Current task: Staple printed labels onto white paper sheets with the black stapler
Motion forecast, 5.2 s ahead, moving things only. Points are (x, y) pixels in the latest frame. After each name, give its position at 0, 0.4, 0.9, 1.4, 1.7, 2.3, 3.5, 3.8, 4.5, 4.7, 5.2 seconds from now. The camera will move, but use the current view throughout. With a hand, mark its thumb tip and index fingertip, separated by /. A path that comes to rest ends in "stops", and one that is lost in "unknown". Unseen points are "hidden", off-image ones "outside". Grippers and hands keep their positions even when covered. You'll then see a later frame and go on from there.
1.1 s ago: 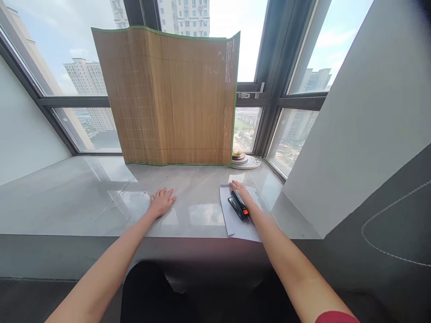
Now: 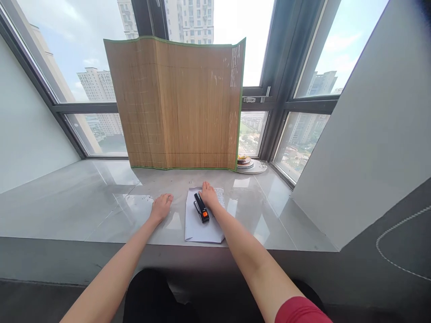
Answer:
black stapler with orange button: (201, 207) (215, 207) (216, 208) (214, 204) (217, 202) (218, 203) (216, 201) (217, 201) (206, 209) (209, 203) (218, 201)
stack of white paper sheets: (205, 214) (219, 215) stops
left hand: (171, 196)/(173, 197) (176, 201)/(177, 200) (202, 209)/(204, 203) stops
right hand: (201, 191)/(203, 183) (215, 191)/(216, 185) (216, 187)/(213, 187) (215, 213)/(217, 209) (224, 205)/(220, 200) (232, 198)/(228, 202) (232, 198)/(227, 200) (221, 204)/(221, 197) (215, 214)/(210, 219) (217, 210)/(215, 210) (219, 203)/(221, 201)

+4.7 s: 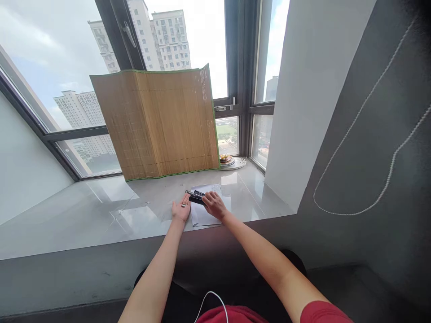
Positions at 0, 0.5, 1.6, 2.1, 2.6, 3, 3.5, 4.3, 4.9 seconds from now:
black stapler with orange button: (198, 197) (205, 195) (209, 198) stops
left hand: (174, 201)/(186, 193) (171, 203)/(183, 193) (179, 200)/(177, 210) (181, 200)/(178, 209) (182, 193)/(180, 201) (188, 186)/(186, 186) (189, 191)/(189, 192) (189, 196)/(193, 194) (197, 201)/(196, 199)
right hand: (205, 201)/(203, 202) (206, 197)/(207, 194) (236, 192)/(232, 192) (231, 185)/(228, 180) (231, 189)/(231, 184) (231, 190)/(232, 186) (231, 191)/(232, 186) (206, 201)/(205, 192) (209, 200)/(204, 195)

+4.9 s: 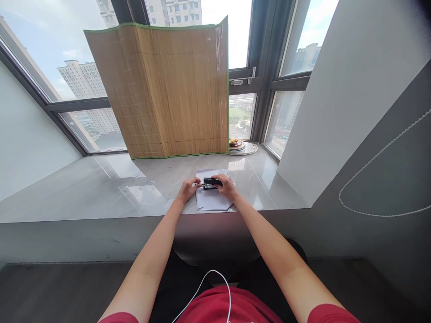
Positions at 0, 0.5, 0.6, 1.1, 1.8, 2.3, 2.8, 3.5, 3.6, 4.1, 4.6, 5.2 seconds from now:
black stapler with orange button: (212, 183) (213, 183) (213, 183) (217, 182) (211, 186) (209, 186) (207, 188) (219, 188) (230, 189) (245, 189) (247, 185) (239, 186)
left hand: (202, 185)/(201, 183) (202, 185)/(202, 187) (202, 185)/(202, 187) (200, 184)/(203, 185) (198, 187)/(200, 187) (198, 182)/(199, 183) (196, 181)/(199, 180) (196, 184)/(201, 182) (197, 184)/(201, 182) (214, 194)/(220, 189) (225, 200)/(235, 192) (228, 202)/(237, 193)
right hand: (215, 185)/(210, 179) (215, 185)/(211, 179) (215, 185)/(211, 179) (218, 179)/(216, 176) (211, 185)/(209, 181) (210, 191)/(206, 182) (208, 192)/(204, 184) (220, 192)/(217, 183) (230, 191)/(227, 183) (244, 191)/(240, 184) (244, 187)/(240, 179) (243, 187)/(233, 179)

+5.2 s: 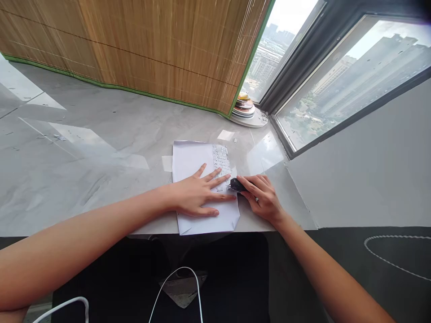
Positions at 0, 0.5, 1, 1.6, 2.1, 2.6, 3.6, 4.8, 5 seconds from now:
black stapler with orange button: (240, 186) (235, 187) (234, 187) (234, 187) (232, 187) (230, 188) (243, 173) stops
left hand: (218, 213)/(235, 200) (219, 214)/(236, 198) (219, 214)/(236, 197) (219, 215)/(236, 198) (220, 214)/(235, 197) (219, 214)/(235, 199) (209, 199)/(222, 193) (206, 201)/(219, 197) (205, 200)/(220, 197)
right hand: (244, 190)/(237, 177) (240, 191)/(230, 178) (239, 191)/(230, 178) (241, 191)/(231, 180) (240, 191)/(228, 180) (240, 191)/(222, 182) (252, 176)/(248, 163) stops

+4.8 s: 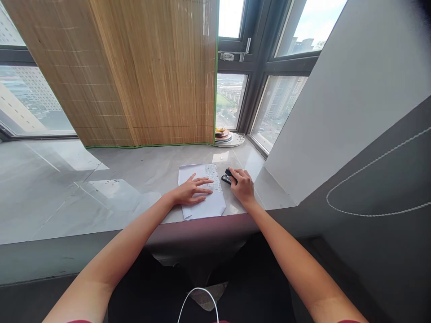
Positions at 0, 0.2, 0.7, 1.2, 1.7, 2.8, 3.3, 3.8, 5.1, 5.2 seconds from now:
black stapler with orange button: (229, 176) (229, 176) (229, 176) (230, 176) (192, 178) (229, 183) (224, 179) (160, 181) (185, 183) (185, 183)
stack of white paper sheets: (201, 191) (201, 191) (201, 191) (201, 191) (201, 191) (201, 191) (229, 185) (170, 188) (195, 191) (196, 192)
left hand: (204, 198)/(214, 195) (204, 198)/(214, 194) (204, 198)/(213, 195) (194, 175)/(197, 174) (175, 166)/(175, 175) (176, 167)/(176, 176) (175, 168)/(175, 177) (129, 188)/(128, 197) (186, 193)/(181, 179) (186, 193)/(181, 179)
right hand: (233, 176)/(228, 168) (233, 177)/(228, 168) (233, 177)/(228, 168) (233, 180)/(230, 168) (196, 181)/(194, 169) (235, 165)/(232, 162) (219, 163)/(219, 158) (167, 164)/(170, 158) (192, 164)/(192, 157) (194, 161)/(190, 158)

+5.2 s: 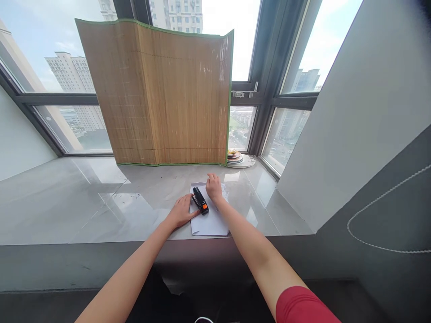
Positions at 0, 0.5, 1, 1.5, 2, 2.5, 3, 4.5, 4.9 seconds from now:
black stapler with orange button: (200, 200) (202, 196) (204, 197) (206, 196) (205, 198) (203, 198) (189, 198) hidden (209, 200)
left hand: (201, 210)/(196, 196) (198, 209)/(194, 196) (197, 207)/(194, 196) (186, 194)/(187, 191) (184, 194)/(186, 191) (183, 195)/(185, 193) (184, 199)/(182, 198) (187, 200)/(184, 192) (187, 199)/(185, 197)
right hand: (209, 180)/(206, 177) (205, 200)/(202, 194) (214, 190)/(209, 189) (221, 186)/(217, 196) (220, 192)/(222, 200) (204, 199)/(205, 194) (195, 201)/(189, 201) (193, 188)/(192, 190) (239, 179)/(238, 179)

